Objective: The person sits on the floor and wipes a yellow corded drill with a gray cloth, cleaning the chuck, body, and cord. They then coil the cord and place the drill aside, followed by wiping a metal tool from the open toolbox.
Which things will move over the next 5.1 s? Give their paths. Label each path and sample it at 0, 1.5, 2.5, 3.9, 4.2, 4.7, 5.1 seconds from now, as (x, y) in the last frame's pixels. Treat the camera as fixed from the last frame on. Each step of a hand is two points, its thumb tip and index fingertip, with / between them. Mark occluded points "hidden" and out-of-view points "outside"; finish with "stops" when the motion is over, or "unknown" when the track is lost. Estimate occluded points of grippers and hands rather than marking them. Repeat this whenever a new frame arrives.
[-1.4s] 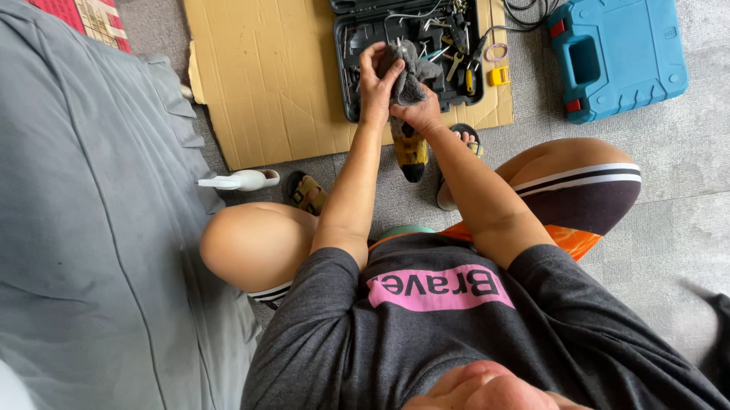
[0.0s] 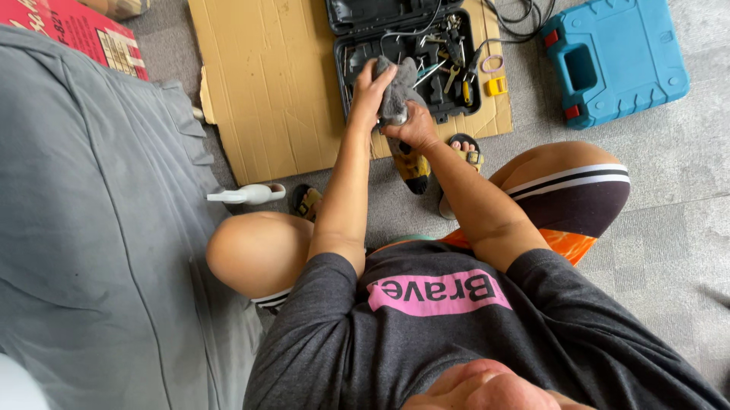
gray cloth: (398, 89) (399, 90) (393, 92) (405, 85) (404, 86) (405, 84) (391, 75)
left hand: (391, 69)/(392, 69) (391, 66)/(373, 70) (404, 82)/(394, 68) (397, 75)/(386, 49) (403, 89)/(385, 56) (394, 73)/(385, 53) (401, 61)/(378, 66)
right hand: (383, 132)/(393, 113) (379, 125)/(387, 105) (386, 125)/(394, 107) (383, 113)/(391, 84) (385, 117)/(390, 98) (384, 118)/(396, 91) (376, 120)/(395, 111)

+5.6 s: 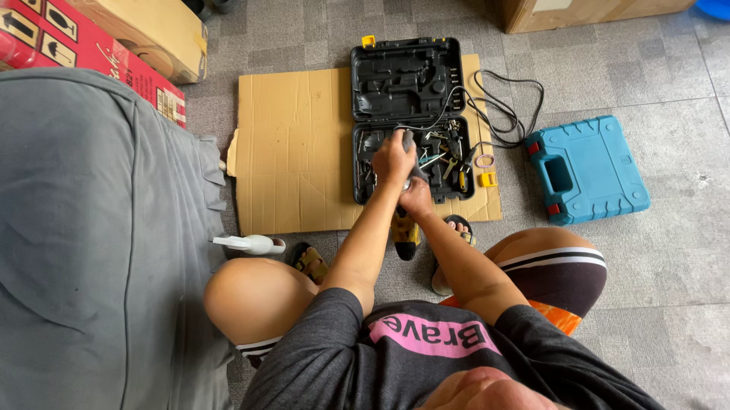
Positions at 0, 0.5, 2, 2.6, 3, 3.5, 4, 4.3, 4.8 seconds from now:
yellow corded drill: (404, 214) (404, 211) (411, 211) (410, 209) (407, 213) (414, 208) stops
gray cloth: (411, 154) (418, 157) (412, 155) (397, 152) (404, 152) (401, 160) (399, 165) (398, 159) (407, 150)
left hand: (408, 138)/(399, 127) (410, 143)/(406, 132) (405, 151)/(405, 142) (397, 156)/(399, 151) (414, 144)/(403, 148) (408, 162)/(404, 152) (413, 172)/(403, 170) (405, 164)/(399, 164) (412, 158)/(401, 146)
right hand: (389, 186)/(400, 184) (389, 194)/(400, 183) (399, 188)/(410, 181) (397, 192)/(406, 183) (392, 194)/(409, 185) (420, 171)/(415, 181) (424, 169)/(415, 179) (423, 168)/(417, 179) (418, 171)/(414, 170)

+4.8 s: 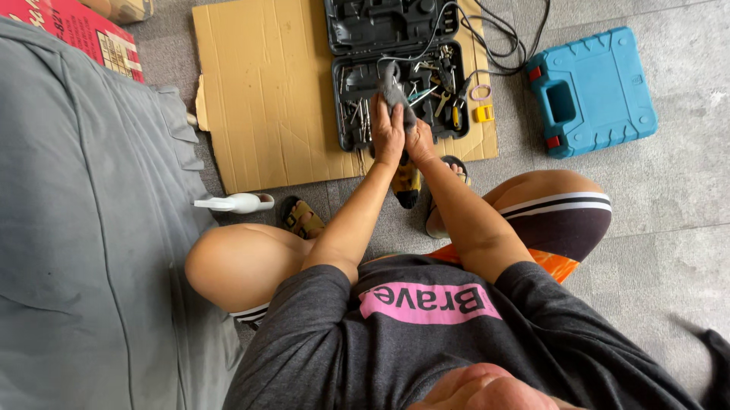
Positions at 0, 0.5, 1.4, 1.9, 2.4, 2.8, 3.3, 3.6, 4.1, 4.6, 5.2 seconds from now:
yellow corded drill: (405, 157) (402, 157) (398, 156) (391, 144) (412, 153) (411, 147) (401, 142) (404, 136) (414, 135) (415, 139) (419, 148)
gray cloth: (394, 91) (398, 83) (387, 88) (387, 81) (397, 100) (402, 86) (394, 86) (407, 103) (417, 97) (414, 95) (415, 124)
left hand: (400, 101)/(387, 86) (393, 100)/(385, 83) (370, 86)/(387, 87) (361, 78)/(376, 78) (395, 105)/(395, 94) (414, 97)/(406, 87) (408, 90)/(390, 70) (419, 124)/(402, 96) (428, 117)/(414, 91) (428, 113)/(408, 87) (412, 130)/(406, 115)
right hand: (407, 115)/(402, 113) (401, 113)/(397, 118) (402, 118)/(402, 135) (377, 152)/(405, 120) (397, 151)/(420, 124) (401, 140)/(414, 104) (399, 146)/(396, 95) (395, 133)/(402, 106) (410, 127)/(413, 113) (411, 123)/(415, 104) (413, 142)/(420, 126)

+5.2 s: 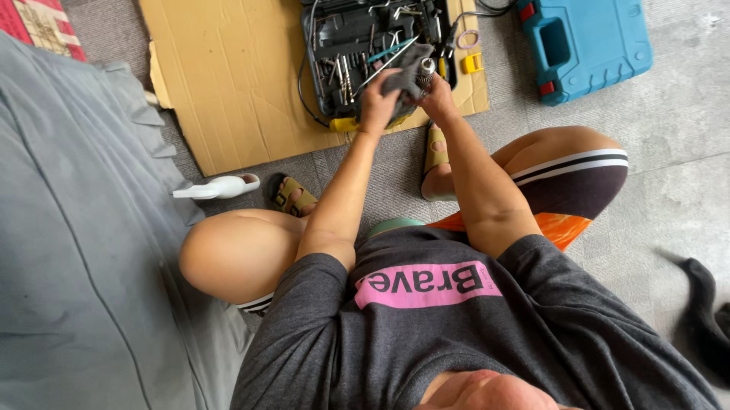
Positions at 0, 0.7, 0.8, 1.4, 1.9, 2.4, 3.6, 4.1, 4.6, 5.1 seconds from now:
gray cloth: (406, 77) (405, 75) (409, 62) (433, 69) (424, 69) (426, 70) (433, 62) (429, 68) (409, 83) (412, 81)
left hand: (403, 85)/(395, 67) (402, 75)/(400, 64) (407, 67)/(406, 59) (416, 63)/(424, 61) (421, 77)/(423, 71) (414, 74)/(420, 68) (422, 70)/(423, 69) (422, 80)/(419, 72) (407, 80)/(402, 78) (414, 71)/(411, 69)
right hand: (403, 96)/(411, 77) (437, 62)/(414, 71) (436, 63)/(415, 69) (441, 71)/(421, 69) (439, 71)/(421, 70) (438, 70)/(418, 72) (438, 78)/(420, 73) stops

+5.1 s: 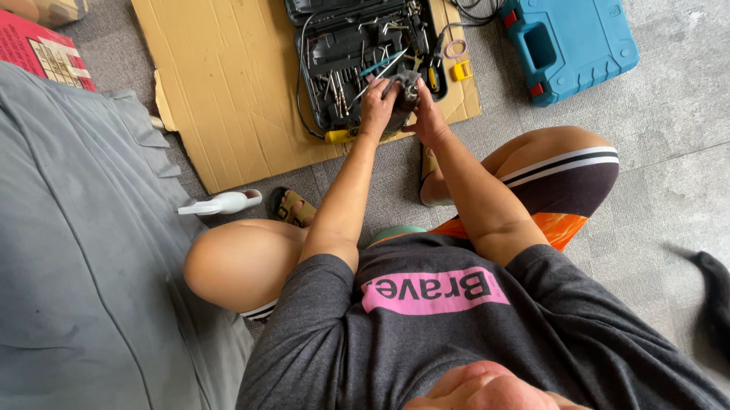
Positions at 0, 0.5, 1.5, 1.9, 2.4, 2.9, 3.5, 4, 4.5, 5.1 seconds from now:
gray cloth: (399, 89) (403, 81) (389, 89) (403, 86) (395, 91) (379, 89) (383, 84) (412, 91) (403, 71) (390, 101)
left hand: (400, 79)/(398, 78) (403, 79)/(404, 78) (384, 98)/(381, 94) (407, 95)/(401, 85) (395, 99)/(389, 89) (382, 98)/(381, 92) (392, 110)/(390, 95) (408, 77)/(412, 74) (399, 88)/(401, 76) (391, 97)/(386, 87)

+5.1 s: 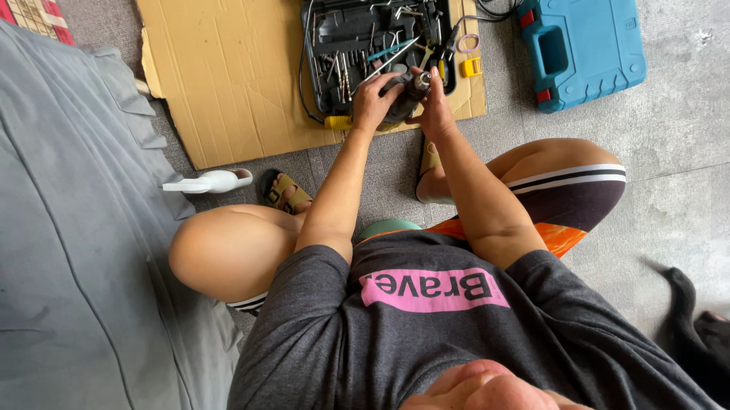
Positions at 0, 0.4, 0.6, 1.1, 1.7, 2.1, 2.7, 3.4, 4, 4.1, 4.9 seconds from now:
gray cloth: (398, 91) (397, 78) (399, 83) (410, 75) (414, 72) (418, 67) (408, 67) (411, 62) (411, 70) (411, 71) (400, 71)
left hand: (401, 87)/(396, 76) (398, 86)/(393, 71) (392, 72)/(395, 64) (405, 78)/(401, 64) (424, 76)/(410, 60) (423, 83)/(413, 58) (405, 70)/(406, 57) (403, 70)/(403, 56) (416, 80)/(413, 63) (418, 81)/(412, 62) (407, 69)/(403, 62)
right hand: (436, 69)/(412, 66) (409, 93)/(420, 59) (406, 103)/(414, 73) (406, 99)/(414, 66) (408, 91)/(418, 63) (411, 90)/(417, 60) (407, 89)/(416, 61) (412, 95)/(421, 61) stops

